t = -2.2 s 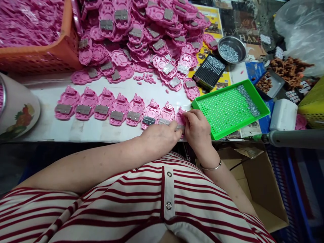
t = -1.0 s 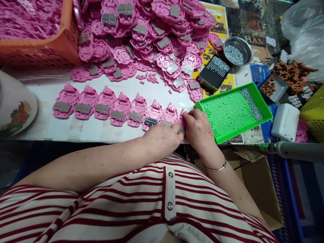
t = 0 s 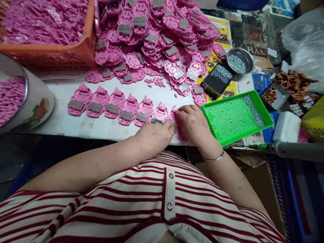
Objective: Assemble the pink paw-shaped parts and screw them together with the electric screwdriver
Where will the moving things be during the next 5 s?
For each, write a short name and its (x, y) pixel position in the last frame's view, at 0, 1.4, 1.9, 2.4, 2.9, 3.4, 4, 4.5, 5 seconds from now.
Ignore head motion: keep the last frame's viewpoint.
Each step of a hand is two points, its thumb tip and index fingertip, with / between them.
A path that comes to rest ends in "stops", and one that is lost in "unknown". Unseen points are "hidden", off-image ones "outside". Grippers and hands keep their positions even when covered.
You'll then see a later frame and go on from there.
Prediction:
gray electric screwdriver: (302, 151) outside outside outside (319, 154) (307, 146) hidden hidden hidden
pink paw-shaped part with metal plate: (181, 131) (188, 131) (189, 130) (188, 127) (191, 131) (192, 130) stops
pink paw-shaped part with metal plate: (173, 117) hidden hidden hidden (179, 115) stops
left hand: (164, 130)/(170, 127) (195, 116)/(192, 112) (193, 127)/(189, 124) (194, 137)/(192, 116) (193, 138)/(195, 121) (194, 140)/(194, 128) (195, 136)/(196, 129) stops
right hand: (178, 116)/(174, 113) outside unknown

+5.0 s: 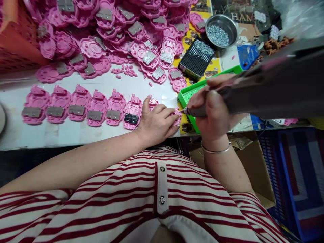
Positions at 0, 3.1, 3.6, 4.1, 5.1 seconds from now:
gray electric screwdriver: hidden hidden hidden (266, 121) (273, 124)
pink paw-shaped part with metal plate: (177, 118) (176, 118) (177, 117) (164, 119) (164, 119)
pink paw-shaped part with metal plate: (153, 103) (153, 103) (153, 103) (153, 109) (165, 105)
pink paw-shaped part with dark metal plate: (133, 113) (133, 113) (133, 113) (111, 109) (134, 104)
left hand: (178, 124)/(180, 117) (177, 123)/(176, 117) (178, 122)/(176, 117) (158, 110)/(152, 112) (170, 106)/(165, 103)

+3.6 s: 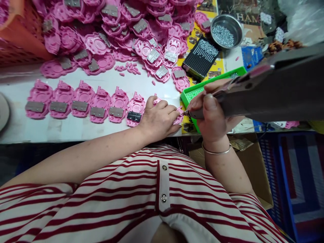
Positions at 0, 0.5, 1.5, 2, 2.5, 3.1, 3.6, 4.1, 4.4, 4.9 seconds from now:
gray electric screwdriver: hidden (270, 123) (276, 126) outside hidden hidden hidden hidden hidden hidden
pink paw-shaped part with metal plate: (179, 117) (156, 113) stops
pink paw-shaped part with metal plate: (156, 101) (156, 108) (167, 105) hidden hidden hidden hidden hidden hidden hidden
pink paw-shaped part with dark metal plate: (135, 111) (115, 106) (137, 102) (147, 100) stops
left hand: (180, 122)/(178, 116) (160, 109)/(154, 111) (173, 106)/(167, 103) (206, 131)/(206, 114) (261, 174)/(223, 161) unknown

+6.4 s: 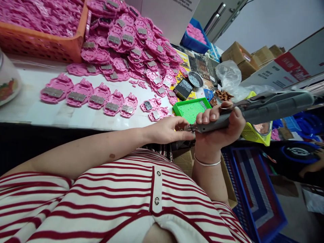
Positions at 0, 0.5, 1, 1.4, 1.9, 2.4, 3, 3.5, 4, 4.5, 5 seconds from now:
gray electric screwdriver: (252, 113) (248, 111) (245, 112) (249, 115) (235, 123) (225, 117) (222, 114) (221, 111) (222, 116) (223, 126) (222, 117)
left hand: (196, 136)/(188, 133) (192, 135)/(186, 127) (191, 133)/(187, 126) (191, 126)/(189, 124) (166, 109)/(166, 109) (169, 111)/(165, 110) (167, 110)/(163, 108) (168, 109)/(163, 108) (169, 112)/(164, 108) (167, 119)/(169, 111) (166, 116)/(169, 112)
right hand: (239, 108)/(224, 104) (232, 106)/(221, 102) (233, 106)/(221, 103) (238, 110)/(226, 105) (232, 119)/(231, 113) (229, 114)/(227, 109) (227, 110)/(218, 115) (226, 109)/(224, 106) (230, 109)/(221, 109) (226, 124)/(228, 117) (227, 114)/(227, 106)

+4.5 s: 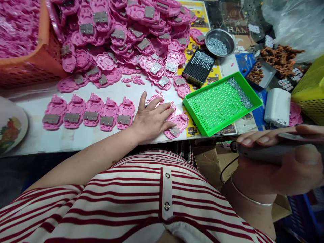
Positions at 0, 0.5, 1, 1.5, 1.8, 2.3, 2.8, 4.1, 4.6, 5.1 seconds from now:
gray electric screwdriver: (281, 150) (280, 134) (266, 109) (269, 100) (265, 101) (265, 97) (244, 84) (232, 72) (239, 71) (263, 93)
left hand: (174, 123)/(177, 110) (173, 118)/(177, 112) (172, 117)/(178, 111) (173, 119)/(179, 111) (172, 119)/(179, 112) (172, 118)/(179, 112) (173, 116)/(176, 111) (173, 116)/(175, 112) (172, 117)/(176, 112) (175, 110)/(174, 104)
right hand: (290, 147)/(300, 127) (298, 129)/(299, 105) (275, 103)/(269, 88) (260, 91)/(249, 86) (241, 95)/(240, 86) (239, 93)/(238, 85) (217, 83)/(214, 68) (182, 82)/(179, 75) (208, 76)/(206, 64) (238, 87)/(232, 75)

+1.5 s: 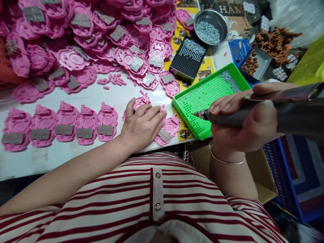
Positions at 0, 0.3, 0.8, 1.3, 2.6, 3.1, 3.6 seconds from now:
gray electric screwdriver: (271, 113) (265, 110) (265, 105) (239, 95) (225, 72) (232, 78) (264, 108)
left hand: (162, 121)/(168, 112) (161, 122)/(168, 113) (161, 121)/(168, 113) (162, 119)/(165, 113) (162, 118)/(164, 114) (161, 119)/(165, 113) (163, 112)/(161, 105)
right hand: (259, 100)/(245, 92) (236, 102)/(235, 88) (233, 99)/(232, 87) (203, 94)/(200, 69) (163, 85)/(161, 74) (190, 84)/(189, 63) (231, 98)/(223, 77)

